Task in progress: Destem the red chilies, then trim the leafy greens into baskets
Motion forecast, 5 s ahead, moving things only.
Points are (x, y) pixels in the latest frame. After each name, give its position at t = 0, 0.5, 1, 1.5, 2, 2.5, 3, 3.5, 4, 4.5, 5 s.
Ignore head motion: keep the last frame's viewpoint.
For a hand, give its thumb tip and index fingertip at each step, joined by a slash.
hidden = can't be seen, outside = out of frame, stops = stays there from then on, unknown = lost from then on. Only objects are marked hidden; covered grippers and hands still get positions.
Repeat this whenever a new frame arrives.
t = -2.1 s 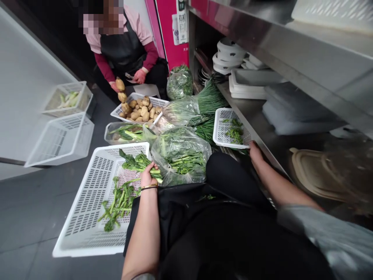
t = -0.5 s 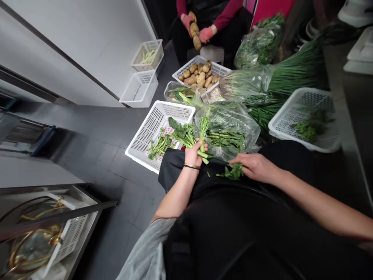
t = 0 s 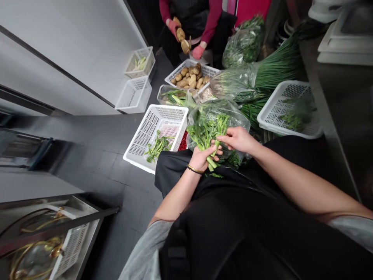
bunch of broccolini stalks: (207, 138) (206, 134) (208, 132) (206, 132) (198, 133) (205, 136) (208, 135) (200, 134) (198, 132) (203, 132) (150, 126)
left hand: (217, 145)/(216, 142) (216, 141)/(213, 139) (217, 143)/(213, 139) (209, 141)/(213, 141) (207, 139)/(205, 138) (214, 142)/(212, 142) (212, 141)/(215, 146) (200, 140)/(207, 141) (202, 137)/(205, 142) (204, 138)/(208, 146) (155, 130)/(151, 131)
right hand: (214, 138)/(225, 144) (217, 136)/(219, 136) (226, 132)/(235, 136) (224, 131)/(222, 134) (231, 156)/(240, 153) (219, 132)/(226, 138) (222, 128)/(221, 129) (224, 145)/(220, 139) (224, 154)/(221, 157) (224, 123)/(225, 127) (223, 132)/(222, 133)

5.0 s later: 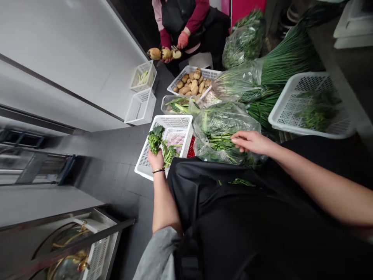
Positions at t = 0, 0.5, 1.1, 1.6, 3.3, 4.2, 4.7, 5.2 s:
bunch of broccolini stalks: (156, 142) (218, 144) (215, 146) (212, 143) (211, 146) (170, 143) (212, 143) (211, 143)
left hand: (161, 146)/(157, 148) (223, 152)/(229, 155) (225, 155)/(226, 155) (219, 152)/(220, 155) (217, 154)/(215, 158) (179, 149)/(181, 154) (221, 153)/(218, 153) (219, 153)/(215, 154)
right hand: (232, 143)/(231, 143) (224, 142)/(234, 150) (217, 150)/(226, 157) (220, 143)/(225, 142) (220, 135)/(224, 146) (214, 151)/(212, 150) (220, 144)/(226, 148) (224, 139)/(226, 146)

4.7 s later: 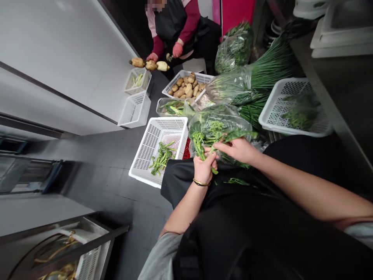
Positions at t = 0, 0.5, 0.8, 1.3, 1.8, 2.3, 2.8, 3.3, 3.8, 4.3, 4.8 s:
bunch of broccolini stalks: (207, 142) (206, 142) (201, 146) (213, 147) (145, 151) (206, 139) (213, 147) (204, 148) (202, 148) (206, 148) (212, 150)
left hand: (216, 151)/(213, 152) (214, 151)/(210, 153) (206, 148)/(209, 153) (213, 151)/(220, 158) (157, 154)/(156, 156) (206, 143)/(208, 147) (216, 149)/(223, 161) (208, 149)/(213, 153) (202, 146)/(211, 159) (207, 147)/(216, 163) (211, 149)/(218, 168)
right hand: (214, 143)/(220, 147) (218, 138)/(221, 146) (215, 168)/(218, 168) (211, 140)/(222, 150) (249, 159)/(253, 154) (214, 150)/(219, 156) (213, 148)/(224, 154) (240, 167)/(247, 166) (225, 179)/(233, 177) (216, 151)/(222, 156) (211, 144)/(218, 148)

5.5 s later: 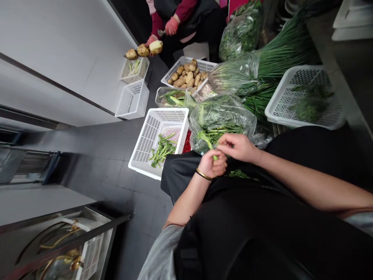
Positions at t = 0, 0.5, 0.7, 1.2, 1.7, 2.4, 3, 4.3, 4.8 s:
bunch of leafy broccolini stalks: hidden hidden hidden (218, 134) (222, 131) (231, 125) (204, 131) (215, 138) (212, 136)
left hand: (222, 153)/(219, 158) (162, 140)/(157, 138) (211, 147)/(211, 140) (221, 146)/(219, 146) (220, 149)/(218, 150) (220, 135)/(226, 145) (219, 142)/(216, 141) (232, 157)/(223, 147) (224, 150)/(217, 147)
right hand: (216, 146)/(218, 147) (238, 137)/(239, 138) (228, 138)/(233, 129) (219, 130)/(219, 128) unknown

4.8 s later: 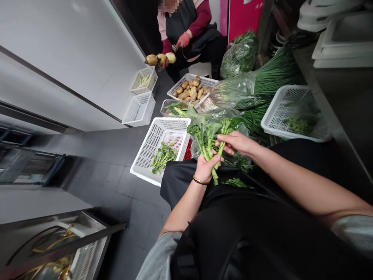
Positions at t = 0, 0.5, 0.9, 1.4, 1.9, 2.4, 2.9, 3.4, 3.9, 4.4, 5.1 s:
bunch of leafy broccolini stalks: (210, 143) (207, 143) (197, 143) (203, 143) (204, 147) (202, 145) (201, 148) (203, 149) (205, 148) (209, 144) (194, 136)
left hand: (221, 156)/(214, 154) (217, 154)/(213, 153) (209, 150)/(204, 149) (212, 154)/(208, 152) (209, 154)/(207, 152) (212, 152)/(208, 152) (205, 152)/(208, 153) (212, 154)/(210, 154) (214, 153)/(212, 154) (220, 156)/(214, 155) (194, 143)/(198, 143)
right hand: (217, 137)/(217, 146) (217, 136)/(213, 135) (218, 154)/(216, 154) (218, 138)/(217, 145) (222, 139)/(217, 144) (219, 143)/(225, 154) (232, 169)/(240, 169) (217, 145)/(226, 151) (219, 143)/(220, 144) (221, 134)/(226, 139) (213, 138)/(214, 139)

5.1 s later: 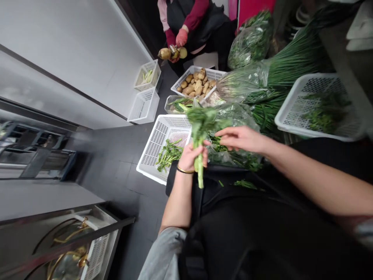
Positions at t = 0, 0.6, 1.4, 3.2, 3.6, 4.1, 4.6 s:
bunch of leafy broccolini stalks: (200, 136) (211, 140) (215, 149) (150, 138) (220, 142) (226, 138) (222, 141)
left hand: (201, 144)/(205, 143) (225, 148)/(220, 149) (218, 150)/(224, 154) (166, 144)/(164, 147) (218, 143)/(224, 154) (233, 154)/(223, 148) (221, 147)/(221, 152)
right hand: (222, 139)/(222, 139) (229, 144)/(230, 145) (245, 160)/(255, 157) (248, 161)/(246, 150) (217, 145)/(226, 151) (224, 140)/(235, 145) (221, 146)/(229, 149)

